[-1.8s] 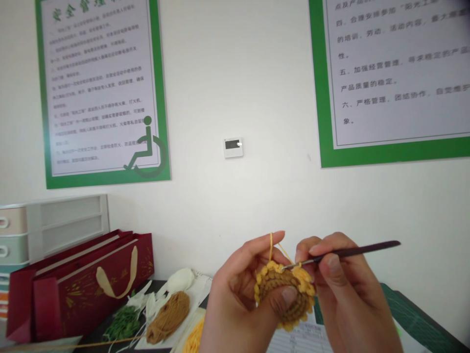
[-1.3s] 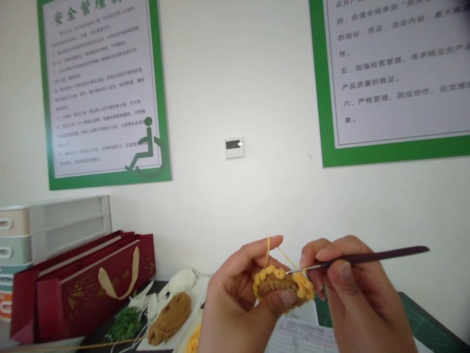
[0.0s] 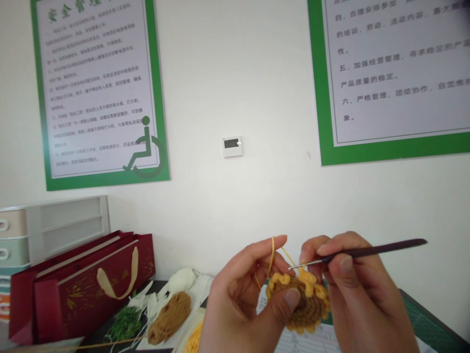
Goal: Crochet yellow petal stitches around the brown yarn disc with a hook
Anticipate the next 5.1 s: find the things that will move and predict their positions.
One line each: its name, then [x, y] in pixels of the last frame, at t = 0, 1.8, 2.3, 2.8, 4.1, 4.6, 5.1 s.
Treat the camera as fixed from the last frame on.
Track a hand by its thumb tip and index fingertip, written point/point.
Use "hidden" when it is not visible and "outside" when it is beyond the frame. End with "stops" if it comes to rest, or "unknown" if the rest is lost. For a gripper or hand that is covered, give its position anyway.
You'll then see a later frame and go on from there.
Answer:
brown and yellow crocheted flower: [300, 300] [293, 291] [292, 295] [289, 289] [268, 285] [273, 300] [280, 315]
dark-handled crochet hook: [357, 253] hidden [315, 294] [313, 304] [338, 270] [322, 261] [322, 265]
left hand: [304, 289]/[285, 241] [309, 288]/[280, 237] [301, 284]/[273, 235] [303, 274]/[267, 225] [294, 270]/[266, 228] [306, 291]/[284, 229] [318, 321]/[306, 254]

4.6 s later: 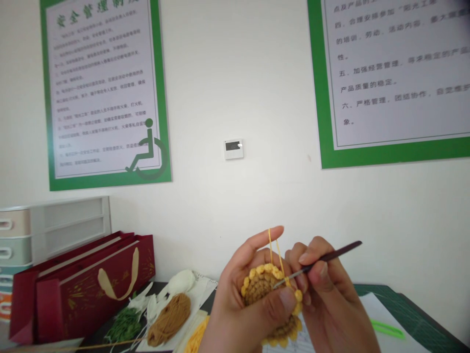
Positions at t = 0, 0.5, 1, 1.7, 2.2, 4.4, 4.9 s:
brown and yellow crocheted flower: [270, 299] [277, 313] [285, 296] [292, 294] [295, 294] [294, 294] [290, 290]
dark-handled crochet hook: [319, 262] [319, 266] [336, 258] [336, 257] [323, 253] [335, 314] [359, 306]
left hand: [303, 290]/[282, 231] [313, 319]/[304, 255] [295, 275]/[279, 238] [285, 264]/[273, 238] [301, 274]/[285, 241] [302, 282]/[280, 232] [290, 267]/[270, 226]
right hand: [317, 260]/[305, 269] [325, 251]/[315, 276] [316, 263]/[304, 263] [334, 262]/[316, 264] [325, 250]/[313, 260] [305, 296]/[323, 303] [338, 293]/[332, 287]

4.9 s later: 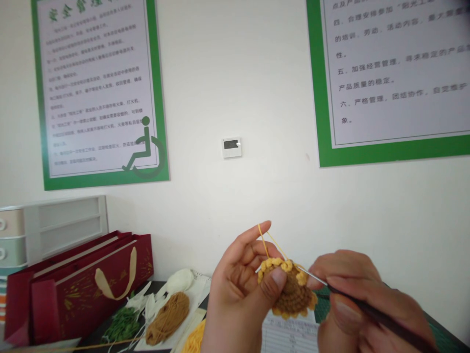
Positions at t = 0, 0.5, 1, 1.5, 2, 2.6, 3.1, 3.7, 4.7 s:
brown and yellow crocheted flower: [288, 288] [288, 298] [286, 297] [291, 305] [282, 291] [279, 274] [285, 273] [303, 314] [293, 326]
dark-handled crochet hook: [356, 303] [331, 254] [344, 280] [317, 256] [309, 261] [303, 244] [308, 238] [319, 288] [313, 300]
left hand: [288, 265]/[268, 224] [289, 274]/[277, 229] [295, 281]/[278, 234] [315, 322]/[290, 234] [312, 303]/[301, 261] [290, 261]/[269, 224] [288, 252]/[279, 230] [293, 288]/[291, 275] [283, 299]/[284, 286]
right hand: [335, 290]/[329, 284] [315, 253]/[303, 261] [318, 279]/[310, 278] [321, 254]/[310, 271] [313, 245]/[304, 263] [289, 237]/[283, 247] [292, 233]/[288, 243] [300, 285]/[296, 279] [295, 298]/[294, 301]

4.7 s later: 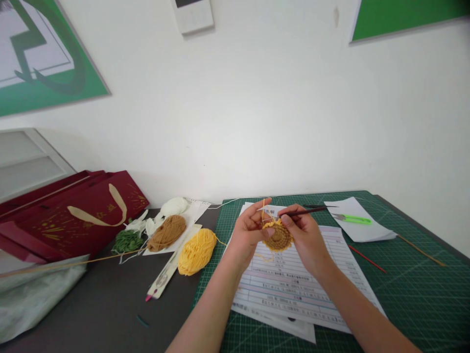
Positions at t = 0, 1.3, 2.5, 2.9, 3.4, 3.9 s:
left hand: [268, 216]/[270, 204] [280, 235]/[275, 203] [278, 237]/[275, 202] [278, 234]/[273, 198] [278, 231]/[259, 191] [258, 208]/[261, 201]
right hand: [280, 214]/[279, 215] [280, 217]/[279, 219] [279, 217]/[282, 222] [282, 216]/[282, 220] [281, 214]/[277, 216] [274, 216]/[269, 209]

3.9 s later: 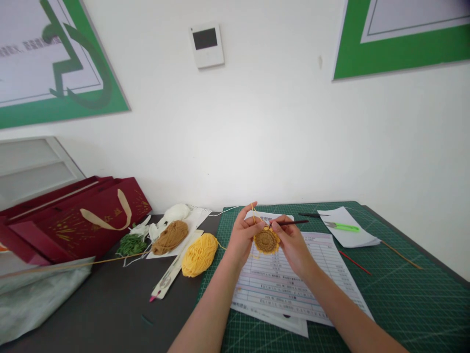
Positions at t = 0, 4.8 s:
brown and yellow crocheted flower: [267, 240] [247, 221]
dark-handled crochet hook: [289, 223] [248, 199]
left hand: [258, 213]/[261, 207] [229, 205]/[229, 202]
right hand: [272, 222]/[268, 215] [289, 222]/[290, 217]

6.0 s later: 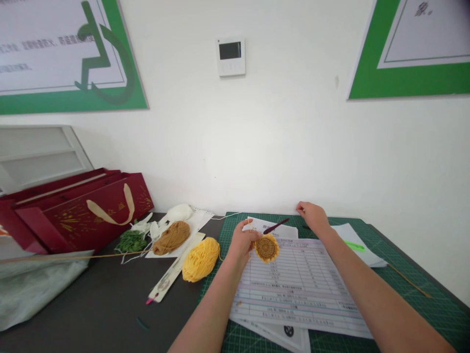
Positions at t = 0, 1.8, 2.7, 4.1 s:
brown and yellow crocheted flower: [266, 247] [273, 251] [277, 255] [306, 294]
dark-handled crochet hook: [274, 227] [287, 230] [289, 235] [326, 269]
left hand: [256, 223]/[255, 221] [265, 224]/[269, 218] [270, 227]/[274, 223] [306, 261]/[305, 256]
right hand: [294, 211]/[295, 204] [307, 213]/[306, 206] [332, 213]/[333, 209] [309, 233]/[309, 244]

